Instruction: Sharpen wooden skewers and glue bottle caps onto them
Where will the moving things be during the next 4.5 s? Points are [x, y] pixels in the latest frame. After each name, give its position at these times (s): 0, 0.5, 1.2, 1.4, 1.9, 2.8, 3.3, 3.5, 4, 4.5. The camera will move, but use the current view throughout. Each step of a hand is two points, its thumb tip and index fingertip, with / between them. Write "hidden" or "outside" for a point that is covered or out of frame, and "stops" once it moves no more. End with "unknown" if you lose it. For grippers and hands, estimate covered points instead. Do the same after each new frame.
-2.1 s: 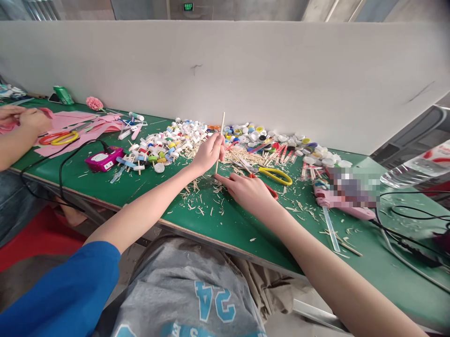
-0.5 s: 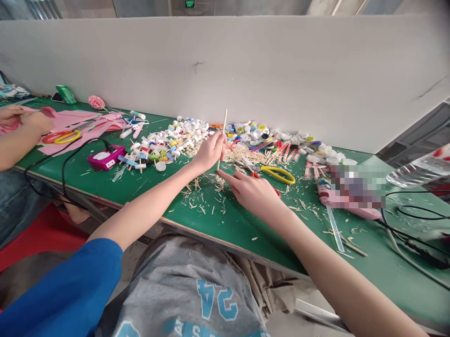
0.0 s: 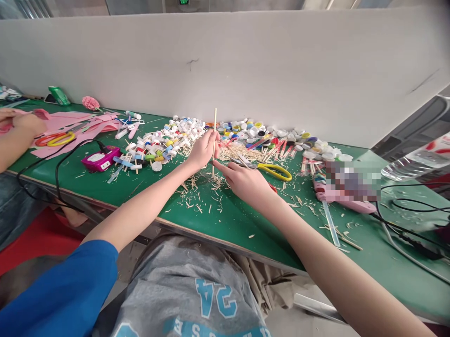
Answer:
wooden skewer: [214, 142] [216, 139] [217, 141] [218, 141] [214, 141] [209, 141] [205, 138] [208, 140] [208, 139] [211, 140]
left hand: [217, 131]/[220, 142] [219, 131]/[220, 143] [220, 131]/[221, 144] [221, 131]/[223, 143] [222, 132]/[222, 143] [214, 124]/[213, 141] [203, 115]/[214, 135] [202, 114]/[216, 134] [203, 115]/[212, 131] [216, 119]/[221, 125]
right hand: [233, 175]/[215, 161] [231, 180]/[215, 167] [232, 176]/[218, 162] [231, 176]/[217, 162] [231, 181]/[216, 168] [231, 179]/[219, 169] [231, 175]/[221, 164] [236, 175]/[221, 161] [234, 178]/[219, 167] [233, 174]/[215, 160]

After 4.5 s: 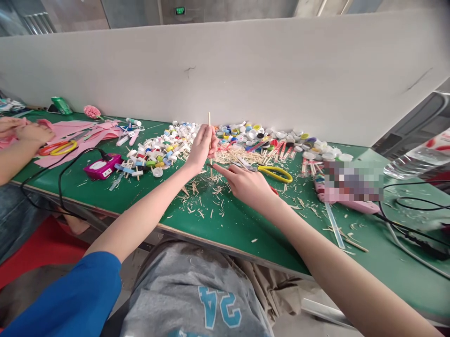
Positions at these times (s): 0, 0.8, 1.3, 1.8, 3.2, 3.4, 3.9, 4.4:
red and black utility knife: [220, 170] [226, 177] [231, 177] [232, 173] [234, 178] [235, 171] [234, 170] [234, 177]
right hand: [233, 178]/[215, 164] [229, 180]/[222, 171] [231, 186]/[221, 172] [232, 182]/[234, 181] [230, 179]/[249, 189] [230, 174]/[248, 184] [231, 173]/[248, 184] [231, 177]/[249, 188]

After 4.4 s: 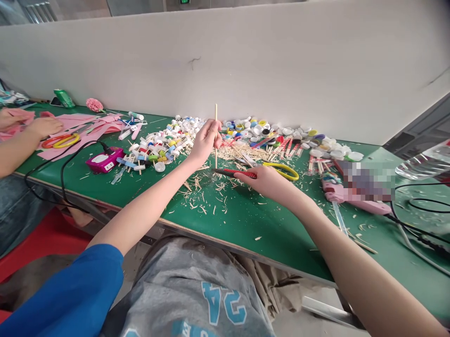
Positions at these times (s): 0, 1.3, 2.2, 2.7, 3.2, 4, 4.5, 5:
right hand: [235, 173]/[253, 184] [235, 169]/[253, 180] [233, 168]/[245, 180] [233, 172]/[249, 184] [236, 170]/[252, 181] [234, 172]/[247, 186] [237, 176]/[254, 189] [235, 171]/[254, 184]

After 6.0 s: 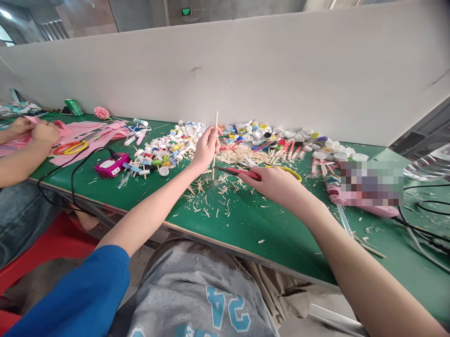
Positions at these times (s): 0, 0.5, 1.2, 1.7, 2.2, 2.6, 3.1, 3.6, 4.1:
red and black utility knife: [242, 173] [236, 174] [235, 173] [234, 181] [236, 175] [241, 175] [238, 172] stops
right hand: [240, 175]/[257, 185] [233, 176]/[250, 187] [234, 174]/[249, 187] [232, 181]/[250, 193] [235, 175]/[250, 187] [239, 173]/[259, 187] [237, 173]/[253, 185] [232, 175]/[245, 188] [233, 175]/[250, 188]

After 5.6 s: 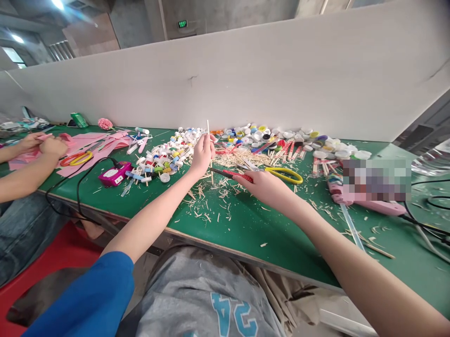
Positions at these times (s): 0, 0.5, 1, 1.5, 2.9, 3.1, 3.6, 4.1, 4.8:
red and black utility knife: [234, 175] [232, 175] [232, 177] [232, 186] [233, 178] [232, 176] [228, 184] [231, 177] [228, 176]
left hand: [208, 133]/[215, 142] [213, 134]/[219, 143] [211, 134]/[216, 143] [207, 135]/[212, 143] [209, 130]/[212, 145] [210, 130]/[212, 145] [216, 132]/[217, 147] [211, 128]/[210, 148] [209, 128]/[208, 148]
right hand: [234, 177]/[248, 189] [231, 177]/[246, 190] [231, 178]/[247, 190] [232, 186]/[252, 200] [231, 179]/[247, 193] [233, 178]/[245, 190] [227, 184]/[243, 196] [231, 178]/[243, 189] [228, 178]/[240, 189]

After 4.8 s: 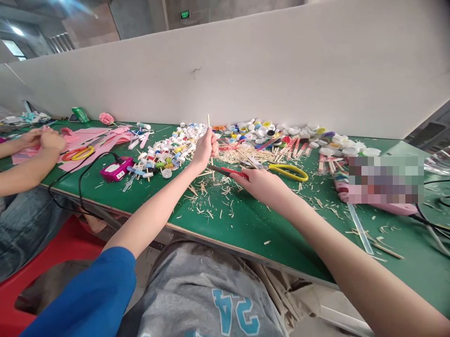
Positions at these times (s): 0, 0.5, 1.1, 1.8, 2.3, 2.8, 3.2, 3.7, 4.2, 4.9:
red and black utility knife: [232, 172] [235, 179] [233, 171] [233, 182] [231, 169] [235, 170] [234, 182] [232, 173] [234, 182] [234, 170]
left hand: [213, 121]/[211, 143] [218, 123]/[214, 144] [218, 124]/[213, 144] [212, 123]/[210, 143] [215, 122]/[211, 143] [219, 122]/[214, 143] [211, 123]/[209, 143] [207, 122]/[220, 137] [207, 121]/[218, 138] [216, 121]/[216, 143]
right hand: [232, 174]/[244, 186] [235, 180]/[248, 192] [232, 173]/[244, 185] [234, 182]/[248, 196] [232, 171]/[243, 182] [235, 173]/[247, 187] [234, 181]/[250, 197] [232, 175]/[243, 184] [234, 181]/[247, 193] [234, 173]/[245, 180]

